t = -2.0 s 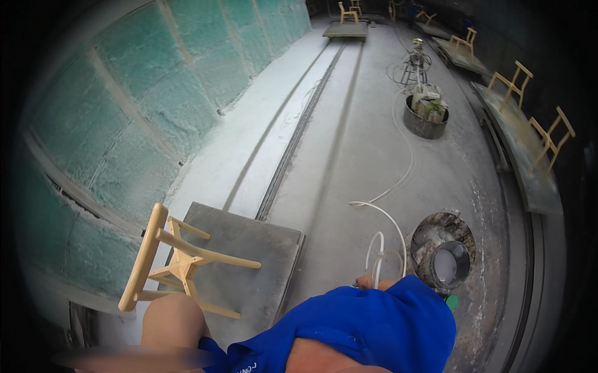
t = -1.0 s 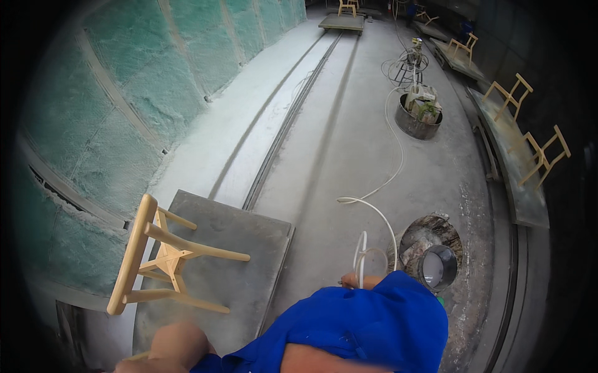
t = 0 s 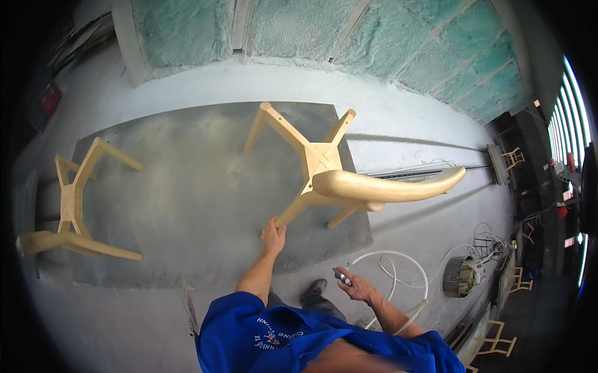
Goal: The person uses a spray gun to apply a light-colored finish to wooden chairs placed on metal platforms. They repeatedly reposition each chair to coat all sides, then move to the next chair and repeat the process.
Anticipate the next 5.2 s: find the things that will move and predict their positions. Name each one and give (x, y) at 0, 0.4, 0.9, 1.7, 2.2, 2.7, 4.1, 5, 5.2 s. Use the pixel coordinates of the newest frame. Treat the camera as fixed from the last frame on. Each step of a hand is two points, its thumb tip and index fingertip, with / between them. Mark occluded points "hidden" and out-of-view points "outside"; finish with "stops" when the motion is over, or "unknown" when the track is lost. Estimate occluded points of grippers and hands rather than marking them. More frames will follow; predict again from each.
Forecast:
light wooden chair frame: (322, 168) (313, 122) (301, 65) (301, 62) (301, 61) (307, 63) (374, 154) stops
metal spray gun: (343, 278) (337, 253) (339, 208) (326, 133) (348, 189) (404, 209) (525, 192) (570, 193) (575, 194)
white spray hose: (420, 272) (408, 254) (387, 261) (360, 202) (364, 256) (411, 272) (506, 268) (531, 281) (537, 281)
left hand: (284, 225)/(275, 216) (278, 186)/(271, 187) (264, 141)/(252, 135) (271, 91)/(260, 97) (268, 96)/(259, 101) (268, 135)/(257, 129) (475, 195)/(489, 184) (579, 204)/(580, 201) unknown
right hand: (338, 283)/(339, 268) (331, 255)/(329, 241) (337, 211)/(340, 197) (323, 136)/(332, 122) (344, 190)/(352, 182) (403, 209)/(407, 201) (528, 194)/(527, 181) (577, 185)/(570, 178) (585, 185)/(579, 177)

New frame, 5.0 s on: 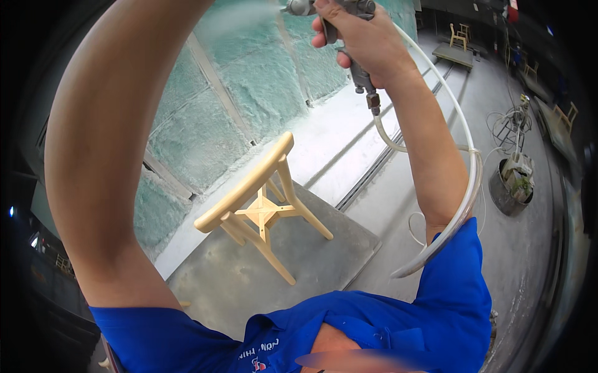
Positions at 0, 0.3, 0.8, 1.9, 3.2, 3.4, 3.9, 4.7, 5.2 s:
light wooden chair frame: (262, 210) (262, 210) (262, 210) (262, 210) (247, 180) (229, 171) (225, 163) (227, 160) (230, 157)
metal spray gun: (348, 19) (336, 8) (300, 16) (307, 2) (347, 202) (309, 219) (272, 181) (244, 200) (275, 204)
white spray hose: (473, 173) (476, 165) (471, 166) (437, 160) (405, 205) (368, 232) (321, 217) (305, 206) (314, 241)
left hand: (349, 0)/outside outside outside (98, 192)/(96, 177) (274, 254)/(273, 258) (246, 232)/(245, 237) (221, 202)/(220, 208) (224, 197)/(223, 204) (225, 199)/(223, 205)
right hand: (320, 4)/(322, 17) outside outside outside (349, 207)/(350, 191) (306, 222)/(308, 210) (267, 184)/(271, 175) (243, 202)/(241, 192) (272, 202)/(276, 199)

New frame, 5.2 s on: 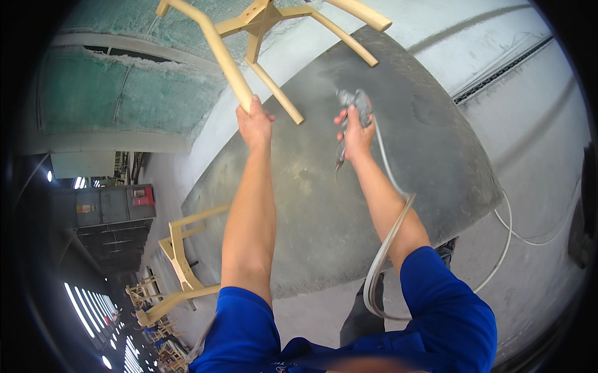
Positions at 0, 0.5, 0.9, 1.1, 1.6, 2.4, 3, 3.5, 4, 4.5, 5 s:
light wooden chair frame: (260, 17) (268, 2) outside outside (224, 4) (252, 3) (394, 76) (429, 38) stops
metal spray gun: (356, 108) (451, 86) hidden hidden outside hidden hidden (517, 39) hidden hidden hidden
white spray hose: (409, 200) (470, 198) (493, 3) outside outside hidden hidden (565, 144) hidden hidden (573, 270)
left hand: (255, 97)/(254, 105) (255, 102)/(255, 109) (279, 121)/(272, 125) (282, 119)/(274, 122) (305, 97)/(288, 100) (346, 125)/(327, 127) (391, 182)/(381, 192) (543, 216)/(545, 221) (571, 206)/(562, 201) unknown
right hand: (350, 106)/(359, 96) (440, 80)/(454, 72) unknown

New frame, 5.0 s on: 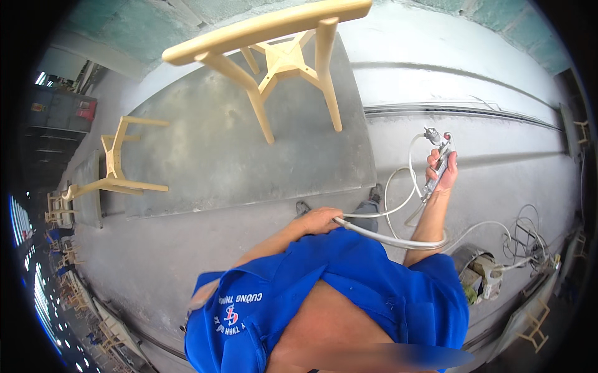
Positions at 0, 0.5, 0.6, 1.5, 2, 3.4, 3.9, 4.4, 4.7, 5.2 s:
metal spray gun: (439, 157) (351, 198) (347, 200) (313, 219) (263, 197) (320, 268) (295, 218) (386, 209) hidden (422, 259)
white spray hose: (392, 241) (305, 246) (288, 256) (233, 269) (232, 251) (246, 347) (383, 353) (365, 369) outside outside
left hand: (339, 224)/(340, 220) (252, 243)/(256, 234) (241, 248)/(246, 239) (199, 247)/(205, 242) (184, 243)/(188, 237) (218, 286)/(220, 282) (235, 247)/(243, 237) (237, 154)/(239, 146) (257, 171)/(257, 166) (253, 119)/(255, 113)
right hand: (450, 149)/(439, 137) (364, 190)/(357, 187) (359, 199)/(350, 192) (322, 227)/(325, 210) (258, 195)/(264, 189) (204, 213)/(342, 12) (302, 238)/(281, 211) (373, 211)/(390, 190) unknown

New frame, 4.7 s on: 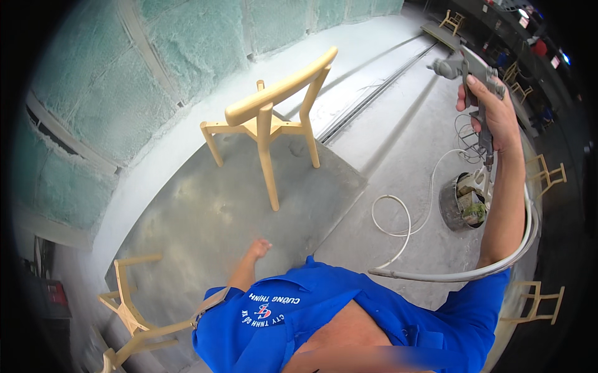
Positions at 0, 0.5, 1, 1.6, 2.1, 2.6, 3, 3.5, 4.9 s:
light wooden chair frame: (266, 124) (266, 124) (263, 128) (224, 156) (230, 196) (245, 136) (260, 117) stops
metal spray gun: (475, 79) (436, 131) (394, 232) (408, 257) (411, 233) (383, 135) (344, 106) (338, 92) (343, 65)
white spray hose: (495, 269) (484, 257) (448, 299) (450, 313) (452, 272) (454, 175) (406, 163) (401, 153) (415, 121)
left hand: (272, 246)/(267, 244) (239, 209)/(235, 204) (203, 132)/(203, 124) (169, 217)/(170, 206) (251, 276)/(238, 269) (297, 175)/(285, 176) (390, 200)/(388, 202) (391, 199)/(386, 197) (405, 178)/(403, 178)
right hand: (466, 78)/(461, 81) (434, 133)/(426, 128) (389, 232)/(396, 220) (404, 256)/(410, 245) (409, 235)/(410, 222) (382, 137)/(373, 124) (343, 102)/(339, 105) (340, 86)/(334, 89) (339, 61)/(336, 68)

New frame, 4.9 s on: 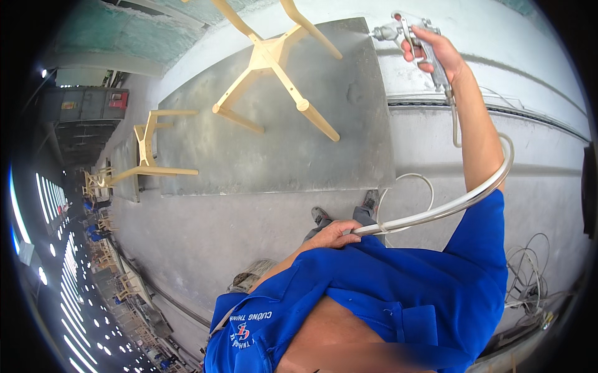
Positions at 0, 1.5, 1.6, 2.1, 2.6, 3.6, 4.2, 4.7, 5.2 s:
metal spray gun: (416, 39) (297, 218) (298, 216) (289, 211) (278, 204) (279, 182) (192, 164) (187, 131) (212, 99)
white spray hose: (435, 213) (228, 239) (227, 237) (215, 242) (221, 252) (232, 226) (193, 247) (188, 228) (203, 194)
left hand: (359, 238)/(361, 235) (189, 235)/(192, 231) (185, 233)/(187, 230) (180, 238)/(182, 237) (190, 244)/(194, 243) (193, 237)/(195, 235) (183, 209)/(186, 208) (177, 206)/(182, 204) (179, 212)/(181, 212)
right hand: (408, 29)/(400, 38) (298, 219)/(303, 214) (298, 216)/(303, 211) (289, 213)/(292, 205) (277, 204)/(278, 193) (274, 178)/(283, 172) (193, 169)/(189, 155) (190, 140)/(183, 119) (213, 109)/(210, 94)

